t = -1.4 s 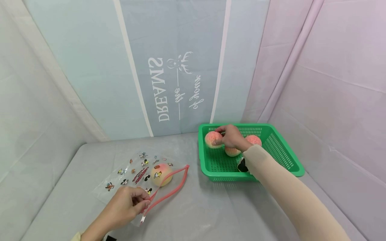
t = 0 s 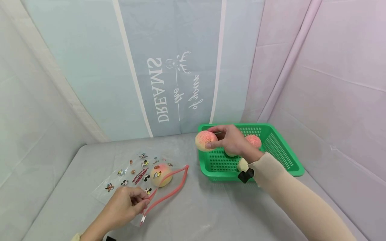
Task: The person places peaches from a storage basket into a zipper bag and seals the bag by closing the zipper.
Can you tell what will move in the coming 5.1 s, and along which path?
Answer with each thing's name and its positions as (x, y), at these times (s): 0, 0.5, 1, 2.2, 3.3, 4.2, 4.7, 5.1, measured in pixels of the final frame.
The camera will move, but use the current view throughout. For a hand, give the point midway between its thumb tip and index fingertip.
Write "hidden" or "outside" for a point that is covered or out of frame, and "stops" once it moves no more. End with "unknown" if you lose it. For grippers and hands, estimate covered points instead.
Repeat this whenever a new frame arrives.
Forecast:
pink and yellow peach: (206, 141) (198, 151) (193, 162) (179, 186) (167, 188) (155, 184) (153, 184) (151, 185)
right hand: (210, 140) (201, 151) (196, 161) (180, 187) (169, 188) (159, 189) stops

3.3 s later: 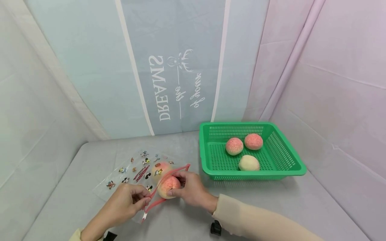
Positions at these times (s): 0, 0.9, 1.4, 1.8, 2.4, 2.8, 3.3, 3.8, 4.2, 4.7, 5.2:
pink and yellow peach: (169, 187) (157, 183) (155, 183) (152, 183) stops
right hand: (170, 187) (160, 187) (157, 187) (158, 189) (168, 186) (174, 185) (181, 176) (190, 166) (201, 154) (215, 137) (225, 126)

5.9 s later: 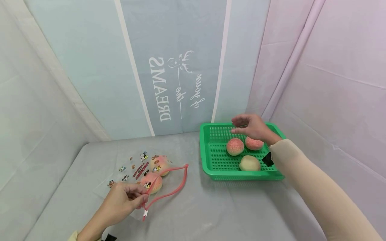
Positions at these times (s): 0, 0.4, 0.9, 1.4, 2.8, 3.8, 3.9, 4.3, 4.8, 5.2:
pink and yellow peach: (235, 147) (235, 147) (235, 147) (234, 147) (229, 141) (224, 137) (222, 139) (218, 144) (210, 153) (204, 159)
right hand: (235, 127) (238, 133) (238, 139) (238, 144) (233, 139) (228, 136) (227, 137) (223, 142) (214, 151) (207, 157)

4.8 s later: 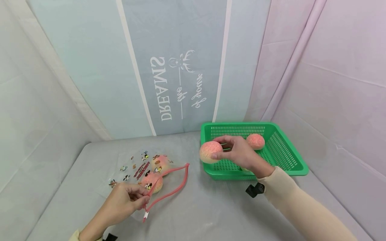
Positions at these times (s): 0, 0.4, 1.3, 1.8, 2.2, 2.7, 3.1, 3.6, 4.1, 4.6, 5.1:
pink and yellow peach: (211, 152) (205, 158) (190, 173) (182, 181) (176, 185) (170, 188) (166, 188) (162, 186) (155, 185) (152, 186) (148, 189)
right hand: (216, 151) (208, 157) (192, 171) (185, 181) (179, 185) (173, 188) (168, 188) (162, 185) (157, 187) (154, 185) (159, 186)

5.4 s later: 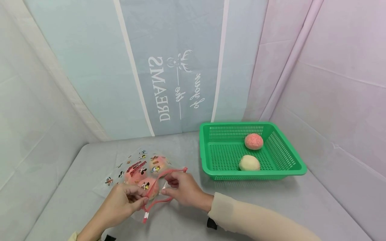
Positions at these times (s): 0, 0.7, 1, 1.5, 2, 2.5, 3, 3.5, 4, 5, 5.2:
pale yellow peach: (249, 164) (249, 164) (249, 164) (249, 164) (249, 164) (249, 164) (249, 164) (249, 164) (250, 163) (246, 160) (244, 156)
right hand: (163, 187) (176, 182) (184, 174) (199, 164) (214, 154) (229, 144) (240, 139) (245, 146) (250, 157) (249, 159) (247, 155)

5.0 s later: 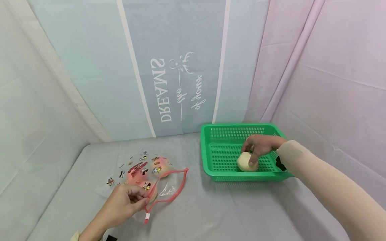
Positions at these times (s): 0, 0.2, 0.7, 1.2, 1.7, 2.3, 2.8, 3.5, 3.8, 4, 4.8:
pale yellow peach: (247, 162) (245, 158) (235, 152) (228, 149) (220, 151) (211, 156) (204, 164) (192, 175) (187, 180) (183, 184) (173, 188)
right hand: (250, 161) (248, 157) (239, 150) (232, 148) (226, 150) (216, 155) (209, 163) (197, 175) (192, 180) (187, 184) (177, 189)

